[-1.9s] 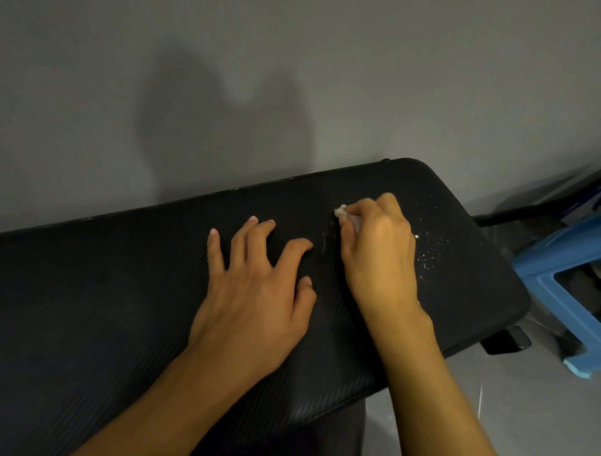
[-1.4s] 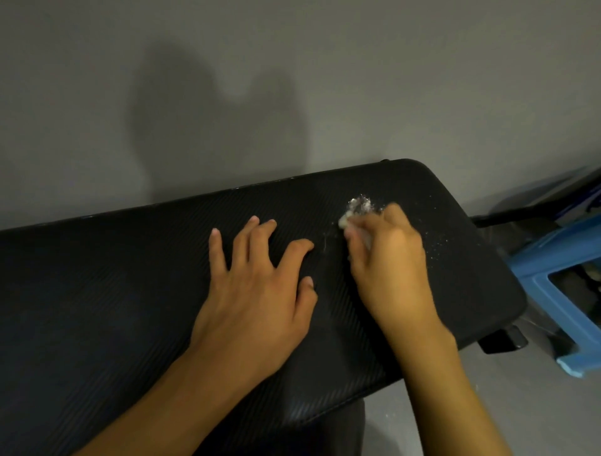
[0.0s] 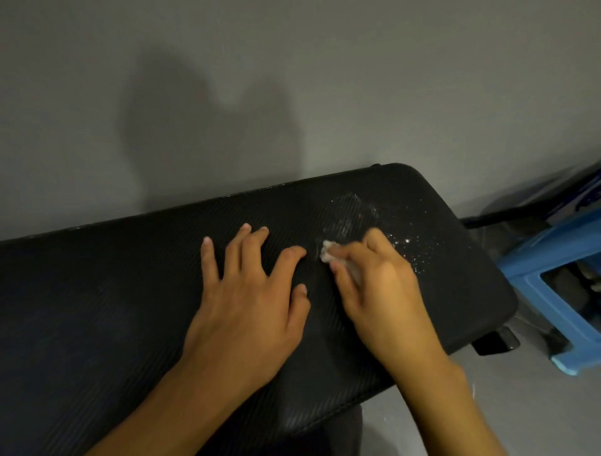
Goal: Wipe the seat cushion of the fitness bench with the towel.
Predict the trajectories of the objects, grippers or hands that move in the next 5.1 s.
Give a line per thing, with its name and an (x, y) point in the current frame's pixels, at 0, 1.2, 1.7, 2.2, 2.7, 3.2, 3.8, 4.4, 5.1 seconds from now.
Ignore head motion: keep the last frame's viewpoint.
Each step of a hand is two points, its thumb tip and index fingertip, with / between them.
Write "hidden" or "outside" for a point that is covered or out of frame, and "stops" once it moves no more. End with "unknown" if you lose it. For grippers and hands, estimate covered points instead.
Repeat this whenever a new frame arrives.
small grayish towel: (338, 258) (346, 258) (340, 244) (332, 259) (320, 282) (376, 311) (419, 258) (419, 195) (412, 304)
left hand: (299, 288)/(293, 254) (298, 289)/(292, 255) (297, 289)/(292, 256) (297, 289)/(291, 255) (299, 294)/(296, 265) (303, 295)/(303, 269) (377, 314)/(362, 263) (372, 310)/(359, 260) (371, 309)/(358, 259)
right hand: (331, 258)/(327, 249) (339, 257)/(335, 248) (339, 242)/(333, 231) (327, 256)/(319, 246) (321, 285)/(316, 268) (389, 328)/(372, 304) (434, 258)/(416, 245) (429, 199)/(423, 189) (426, 306)/(398, 295)

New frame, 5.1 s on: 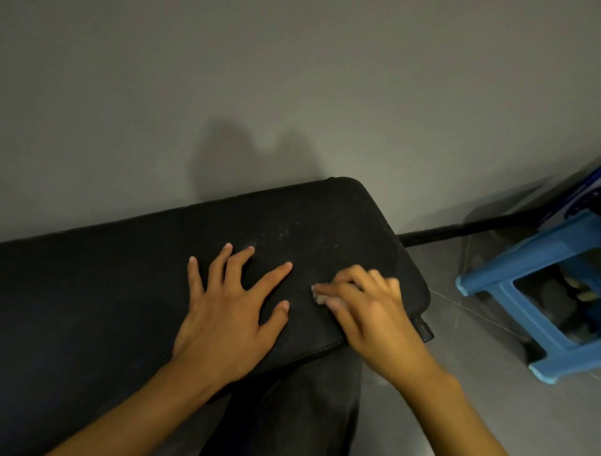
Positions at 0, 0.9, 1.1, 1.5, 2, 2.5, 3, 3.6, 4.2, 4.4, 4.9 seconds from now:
small grayish towel: (321, 297) (331, 285) (321, 279) (324, 232) (274, 241) (281, 241) (287, 216) (278, 236) (315, 273) (299, 254) (296, 266)
left hand: (285, 300)/(285, 259) (282, 302)/(282, 260) (281, 302)/(282, 261) (283, 301)/(282, 261) (283, 304)/(268, 266) (281, 304)/(267, 267) (279, 303)/(266, 264) (277, 303)/(268, 265) (308, 259)/(310, 258) (294, 251)/(295, 228) (292, 270)/(311, 240)
right hand: (329, 298)/(314, 290) (339, 282)/(329, 281) (329, 280)/(319, 278) (324, 235)/(320, 227) (276, 240)/(271, 235) (287, 241)/(283, 235) (290, 216)/(288, 212) (281, 239)/(276, 227) (345, 252)/(340, 238) (332, 259)/(333, 240) (323, 261)/(327, 227)

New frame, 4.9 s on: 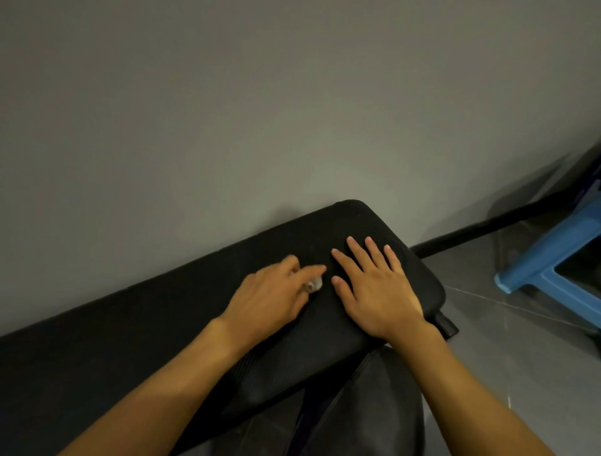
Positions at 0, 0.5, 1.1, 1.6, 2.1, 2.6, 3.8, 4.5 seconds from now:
small grayish towel: (313, 284) (296, 250) (289, 265) (299, 229) (348, 330) (334, 261) (355, 210) (302, 271)
left hand: (310, 288)/(323, 259) (302, 251)/(304, 237) (294, 270)/(297, 257) (298, 230)/(302, 222) (352, 331)/(361, 318) (337, 262)/(345, 251) (355, 210)/(356, 202) (304, 275)/(311, 260)
right hand: (335, 275)/(335, 245) (335, 274)/(335, 247) (336, 274)/(335, 248) (367, 265)/(362, 239) (386, 272)/(377, 249) (382, 270)/(377, 246) (391, 272)/(388, 243) (398, 275)/(390, 253)

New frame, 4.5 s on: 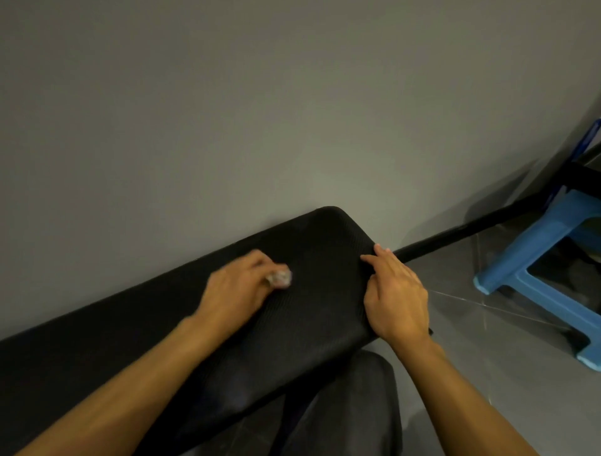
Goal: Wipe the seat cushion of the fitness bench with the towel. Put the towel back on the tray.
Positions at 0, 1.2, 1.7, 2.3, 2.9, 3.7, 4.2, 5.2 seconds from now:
small grayish towel: (279, 278) (306, 255) (306, 249) (382, 144) hidden hidden hidden outside
left hand: (281, 282)/(289, 266) (313, 263)/(312, 239) (306, 245)/(300, 248) (392, 171)/(373, 153) unknown
right hand: (373, 279)/(366, 257) (354, 275)/(357, 253) (353, 277)/(358, 256) (412, 96)/(393, 117) unknown

